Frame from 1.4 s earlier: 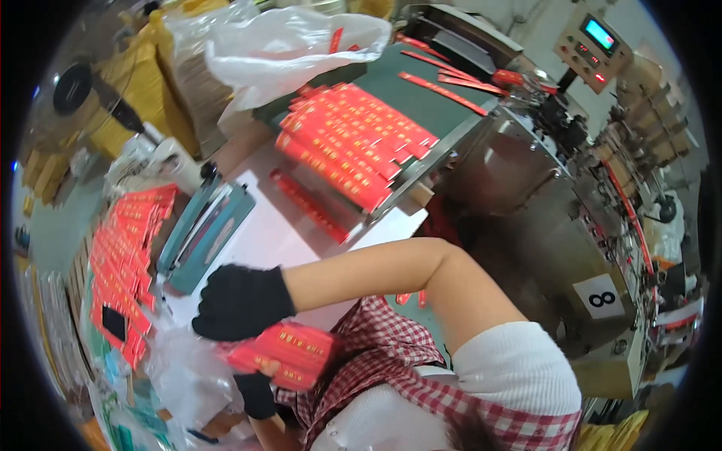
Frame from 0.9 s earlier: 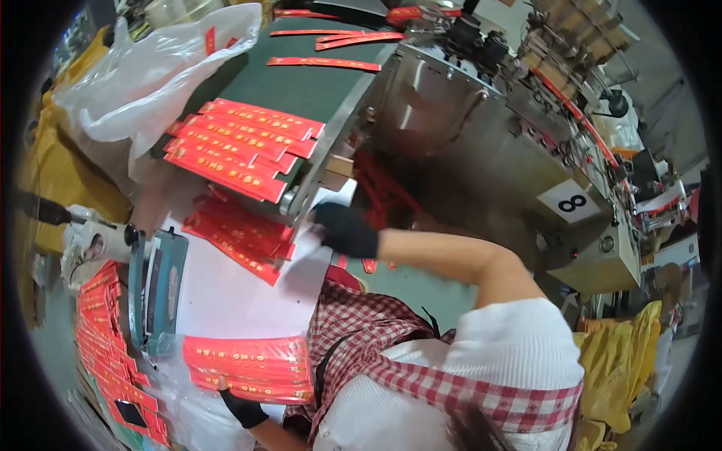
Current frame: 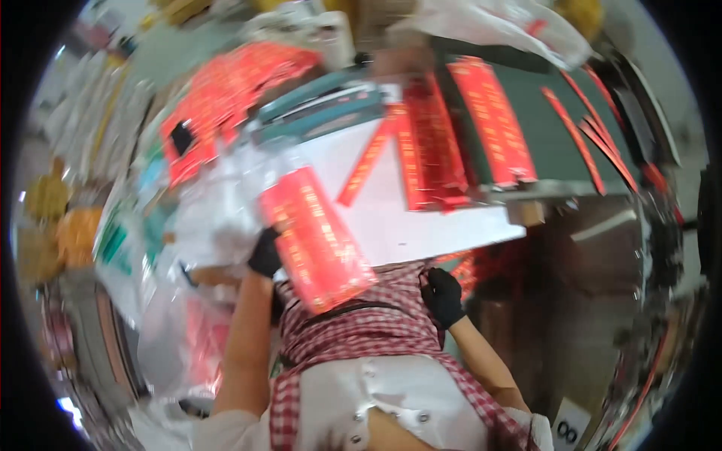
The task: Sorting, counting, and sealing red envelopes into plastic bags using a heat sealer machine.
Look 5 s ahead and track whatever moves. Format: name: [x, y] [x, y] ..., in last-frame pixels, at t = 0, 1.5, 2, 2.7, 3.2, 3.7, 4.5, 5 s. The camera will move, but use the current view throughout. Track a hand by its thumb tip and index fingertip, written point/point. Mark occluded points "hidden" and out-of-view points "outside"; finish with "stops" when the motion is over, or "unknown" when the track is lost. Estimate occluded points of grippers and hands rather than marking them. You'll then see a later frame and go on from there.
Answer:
clear plastic bag of red sleeves: [314, 237] [329, 171] [286, 229] [286, 238] [280, 234] [270, 232] stops
bunch of red chopstick sleeves: [493, 122] [493, 122] [493, 122] [480, 108] [364, 194] stops
red chopstick sleeve: [575, 138] [575, 138] [575, 138] [575, 138] [575, 138] [554, 123] [352, 218] [274, 140]
pair of wooden chopsticks: hidden hidden hidden hidden hidden hidden [350, 202] [336, 211]
left hand: [282, 225]/[292, 216] [281, 173]/[313, 171] [269, 229]/[277, 215] [304, 215]/[300, 188] [316, 208]/[304, 181] [336, 196]/[321, 174] [332, 152]/[351, 167] [281, 149]/[303, 150]
right hand: [421, 280]/[427, 281] [356, 91]/[368, 67] [309, 217]/[314, 192] [474, 136]/[494, 115] [423, 179]/[424, 156] [561, 150]/[570, 151] [369, 240]/[384, 253] [360, 241]/[361, 252]

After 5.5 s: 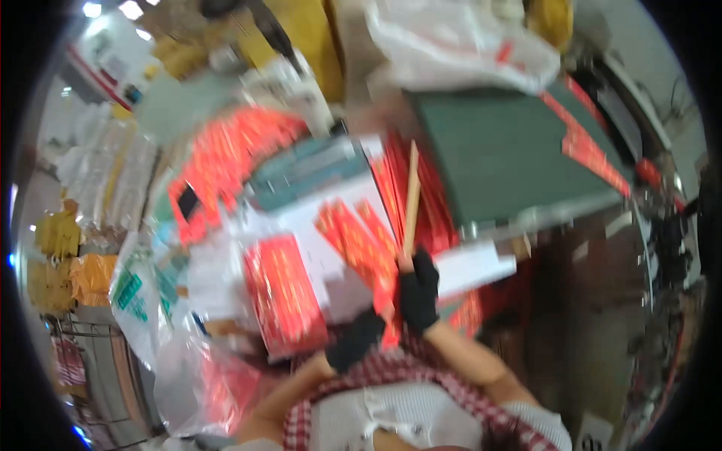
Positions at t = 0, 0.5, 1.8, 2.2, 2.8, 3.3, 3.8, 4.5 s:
bunch of red chopstick sleeves: [359, 246] [359, 246] [359, 246] [359, 246] [359, 246] [359, 246] [395, 224] [339, 271]
red chopstick sleeve: [386, 310] [325, 295] [422, 278] [324, 284] [472, 28] [456, 49] [456, 49] hidden
pair of wooden chopsticks: [411, 214] [462, 243] hidden hidden hidden hidden hidden hidden
left hand: [393, 305]/[402, 312] [328, 293]/[347, 290] [415, 277]/[423, 259] [340, 276]/[351, 248] [331, 303]/[320, 285] [348, 272]/[326, 248] [404, 224]/[383, 208] [318, 293]/[301, 286]
right hand: [407, 256]/[409, 270] [442, 283]/[438, 277] [504, 301]/[505, 270] [351, 282]/[343, 273] [484, 38]/[481, 14] [427, 186]/[457, 169] [405, 229]/[414, 216] [384, 259]/[388, 243]

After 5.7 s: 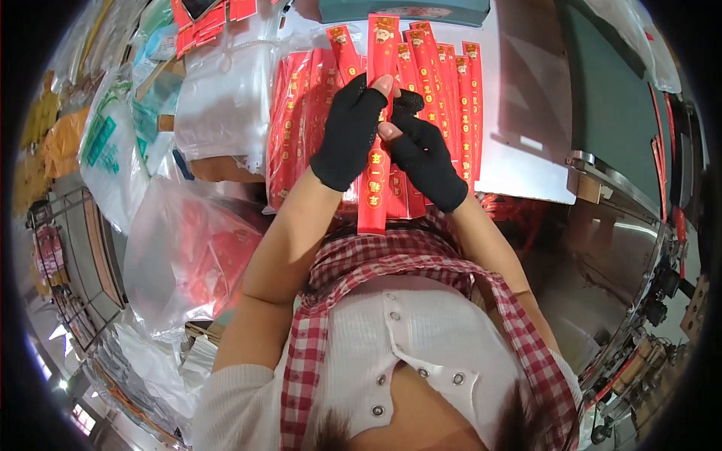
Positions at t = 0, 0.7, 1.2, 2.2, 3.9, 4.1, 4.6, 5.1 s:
bunch of red chopstick sleeves: [434, 113] [434, 113] [434, 113] [434, 113] [405, 117] [409, 115] [398, 119] [400, 116]
red chopstick sleeve: [378, 124] [407, 87] [359, 111] [386, 95] hidden hidden hidden hidden
pair of wooden chopsticks: hidden [400, 166] [415, 170] hidden hidden hidden hidden hidden
left hand: [376, 75]/[391, 91] [405, 92]/[416, 102] [298, 55]/[318, 57] [376, 66]/[394, 70] [396, 114]/[358, 76] [412, 125]/[368, 83] [398, 125]/[370, 79] [396, 123]/[394, 96]
right hand: [381, 130]/[385, 143] [437, 82]/[436, 79] [445, 205]/[447, 205] [621, 333]/[627, 331] [461, 116]/[479, 103] [485, 107]/[507, 96] [452, 109]/[453, 99] [499, 118]/[513, 105]

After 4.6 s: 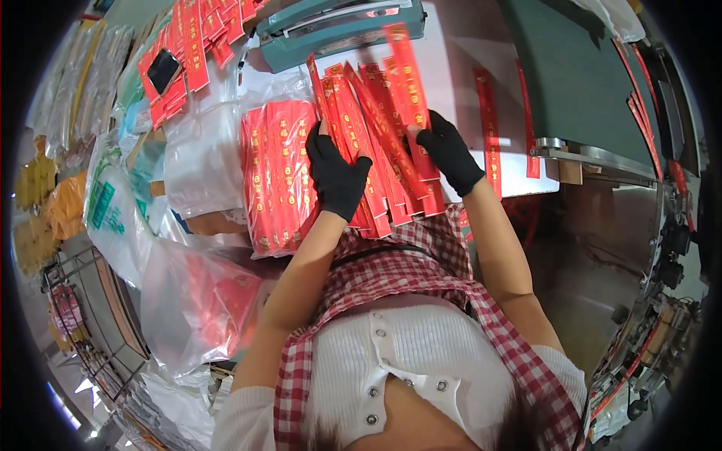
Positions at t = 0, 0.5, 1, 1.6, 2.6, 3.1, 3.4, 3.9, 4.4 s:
bunch of red chopstick sleeves: [363, 149] [365, 145] [358, 147] [355, 148] [349, 160] [361, 151] [362, 149] [372, 149] [371, 149]
left hand: [364, 155]/[327, 118] [362, 153]/[354, 128] [366, 158]/[343, 130] [359, 160]/[338, 132] [352, 167]/[337, 145] [364, 171]/[337, 139] [351, 170]/[333, 141] [357, 171]/[345, 144] [357, 171]/[343, 143]
right hand: [411, 128]/[413, 117] [462, 124]/[474, 108] [395, 146]/[408, 117] [442, 140]/[438, 113] [380, 156]/[373, 131] [387, 147]/[387, 128] [446, 126]/[463, 107] [517, 139]/[534, 128] [522, 140]/[538, 127]

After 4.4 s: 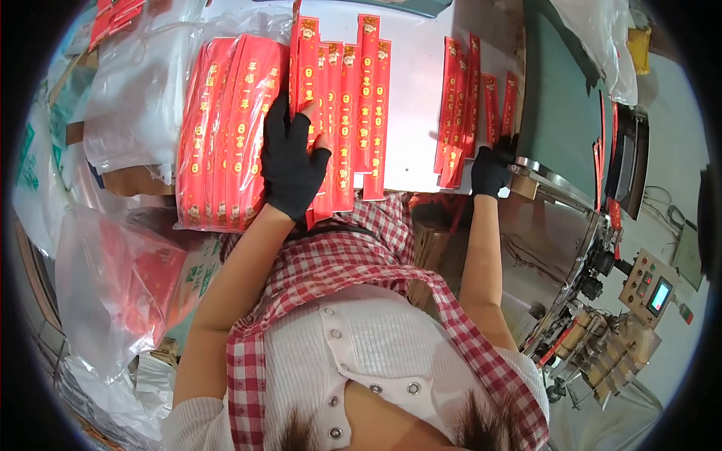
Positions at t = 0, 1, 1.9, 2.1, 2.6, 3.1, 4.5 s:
bunch of red chopstick sleeves: [338, 116] [336, 117] [310, 119] [285, 124] [279, 127] [297, 136] [304, 136]
left hand: [320, 138]/[315, 104] [317, 136]/[310, 103] [310, 137]/[279, 85] [298, 140]/[264, 86] [297, 142]/[282, 112] [307, 149]/[299, 121] [315, 153]/[321, 148]
right hand: [484, 142]/[501, 135] [442, 126]/[450, 100] [396, 137]/[405, 109] [338, 145]/[337, 116] [340, 137]/[361, 105] [318, 150]/[329, 136] [341, 127]/[352, 111]

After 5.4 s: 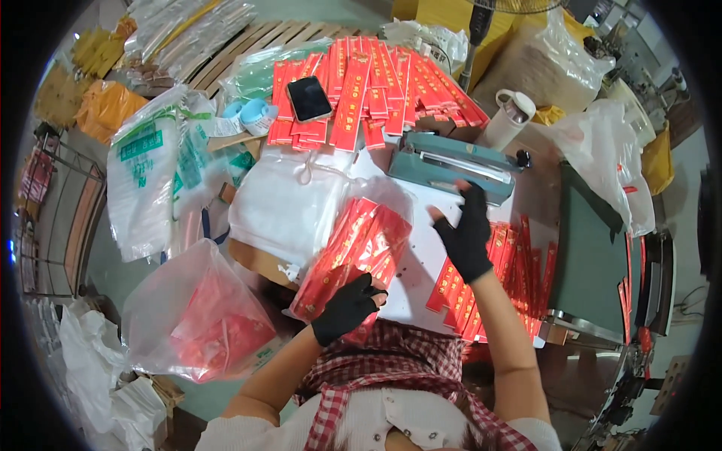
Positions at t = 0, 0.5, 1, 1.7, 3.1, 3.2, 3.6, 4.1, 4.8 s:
bunch of red chopstick sleeves: [408, 85] [380, 79] [399, 72] [406, 298] [384, 288] [378, 288] [377, 291] [395, 288] [408, 292]
red chopstick sleeve: hidden hidden hidden hidden hidden hidden [429, 250] [592, 273] [590, 292]
left hand: [384, 301]/[384, 296] [376, 290]/[383, 290] [372, 292]/[380, 290] [390, 283]/[402, 268] [380, 283]/[380, 260] [375, 283]/[375, 262] [370, 281]/[369, 262] [391, 279]/[389, 263] [404, 288]/[405, 269]
right hand: [434, 209]/[459, 180] [338, 80]/[383, 62] [390, 65]/[396, 60] [405, 341]/[417, 319] [396, 306]/[411, 284] [421, 293]/[438, 275] [414, 277]/[432, 269] [573, 293]/[592, 283] [413, 307]/[419, 301]

